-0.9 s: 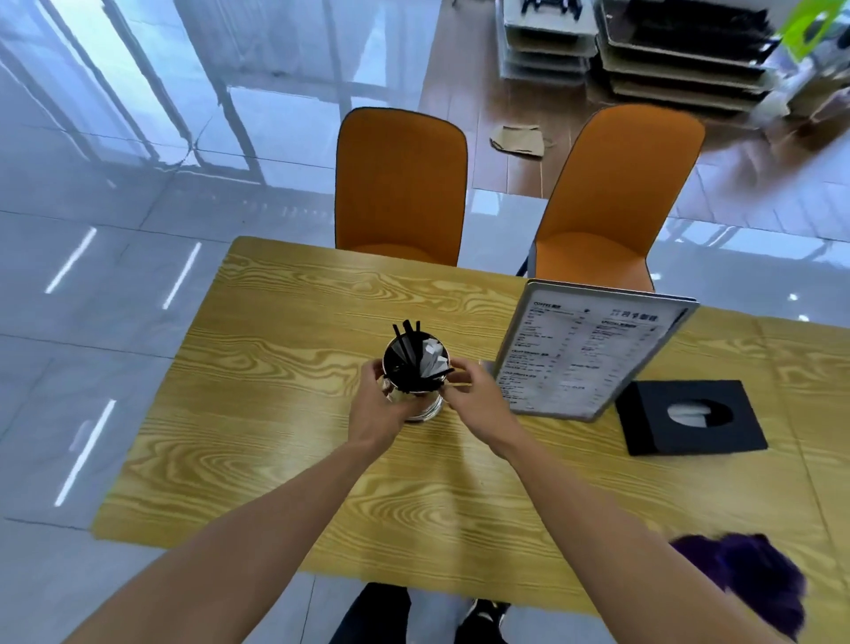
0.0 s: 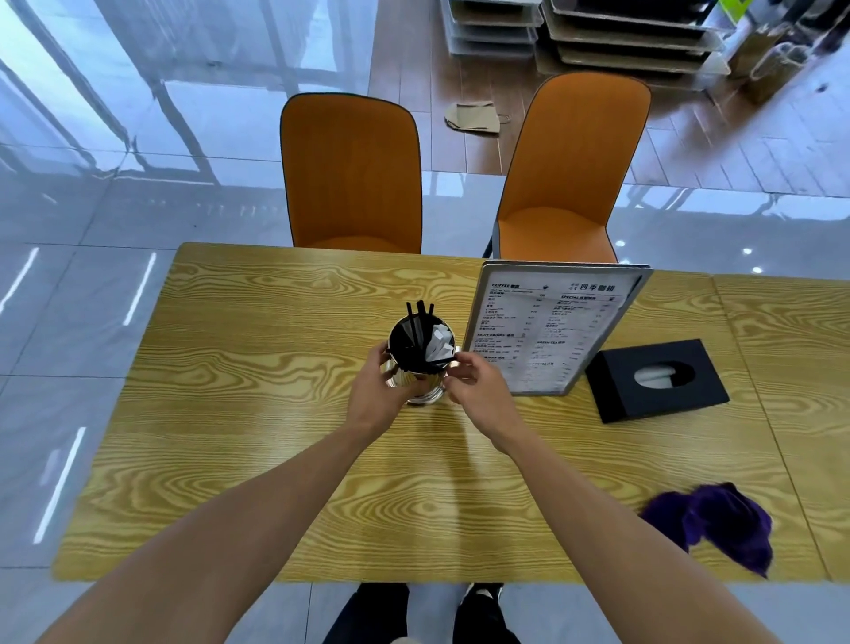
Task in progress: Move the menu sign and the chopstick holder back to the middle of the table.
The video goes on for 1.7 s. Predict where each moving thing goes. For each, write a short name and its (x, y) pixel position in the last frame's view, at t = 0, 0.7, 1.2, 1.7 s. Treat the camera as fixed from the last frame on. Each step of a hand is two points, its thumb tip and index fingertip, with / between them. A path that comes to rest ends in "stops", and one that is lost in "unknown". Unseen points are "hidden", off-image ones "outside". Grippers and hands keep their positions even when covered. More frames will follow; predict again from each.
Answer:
left hand: (434, 380)/(398, 342) (490, 419)/(470, 413) (623, 391)/(588, 376) (620, 399)/(592, 382)
right hand: (443, 376)/(448, 356) (596, 393)/(603, 394) (659, 421)/(658, 384) (642, 407)/(637, 383)

